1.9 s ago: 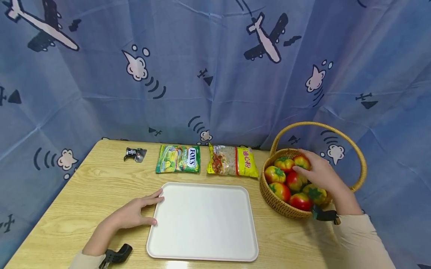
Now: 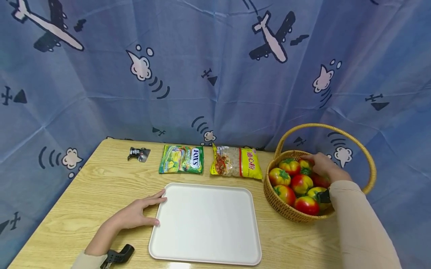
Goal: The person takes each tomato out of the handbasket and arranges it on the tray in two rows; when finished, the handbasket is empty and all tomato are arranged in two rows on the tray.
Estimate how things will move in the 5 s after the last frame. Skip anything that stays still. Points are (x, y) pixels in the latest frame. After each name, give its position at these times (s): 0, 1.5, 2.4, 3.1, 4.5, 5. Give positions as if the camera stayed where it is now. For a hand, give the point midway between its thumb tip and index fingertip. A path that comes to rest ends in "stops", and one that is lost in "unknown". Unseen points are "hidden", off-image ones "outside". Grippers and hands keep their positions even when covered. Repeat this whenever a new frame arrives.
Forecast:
red and yellow tomato: (306, 165) (310, 162) (311, 156) (309, 154) (237, 169) (206, 178)
right hand: (315, 163) (315, 158) (315, 153) (313, 152) (247, 167) (216, 174)

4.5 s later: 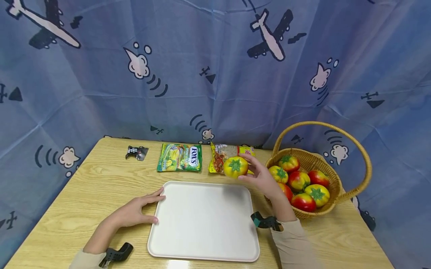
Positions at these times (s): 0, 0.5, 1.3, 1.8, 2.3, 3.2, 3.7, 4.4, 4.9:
red and yellow tomato: (236, 167) (204, 176) (184, 187) stops
right hand: (245, 165) (214, 172) (193, 183) (190, 182) (191, 183) (214, 176) (245, 164) (282, 153) (298, 149)

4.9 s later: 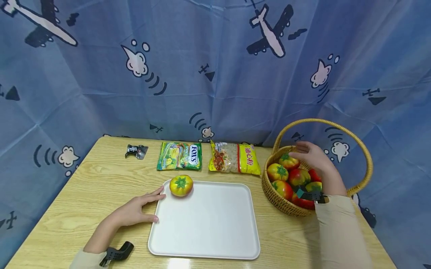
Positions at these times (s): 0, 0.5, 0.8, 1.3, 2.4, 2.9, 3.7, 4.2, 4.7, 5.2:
red and yellow tomato: (289, 161) (290, 160) (291, 160) (292, 160) (294, 153) (284, 152) (254, 159) (235, 164) (223, 166) (208, 179)
right hand: (298, 147) (298, 153) (298, 156) (295, 160) (300, 150) (291, 150) (262, 156) (244, 160) (231, 164) (217, 176)

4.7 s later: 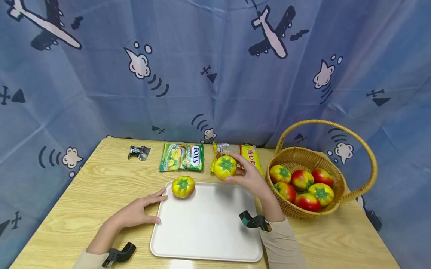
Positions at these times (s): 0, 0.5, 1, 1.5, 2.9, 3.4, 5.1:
red and yellow tomato: (225, 167) (210, 180) (207, 187) stops
right hand: (233, 165) (219, 177) (214, 184) (213, 184) (227, 174) (251, 163) unknown

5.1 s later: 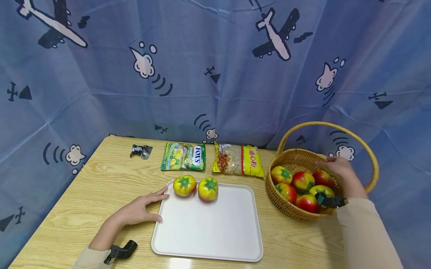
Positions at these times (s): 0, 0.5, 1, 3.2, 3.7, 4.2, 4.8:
red and yellow tomato: (323, 179) (324, 179) (324, 179) (322, 175) hidden hidden (298, 161)

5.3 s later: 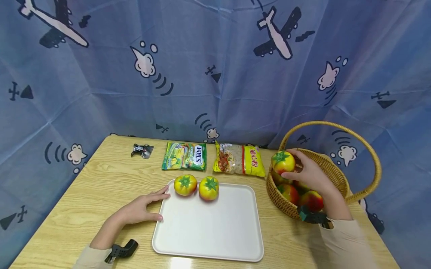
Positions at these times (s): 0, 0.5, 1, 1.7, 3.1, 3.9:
red and yellow tomato: (284, 163) (265, 171) (246, 178) (230, 187) (225, 189) (225, 190)
right hand: (290, 162) (273, 169) (254, 176) (238, 186) (238, 185) (265, 174)

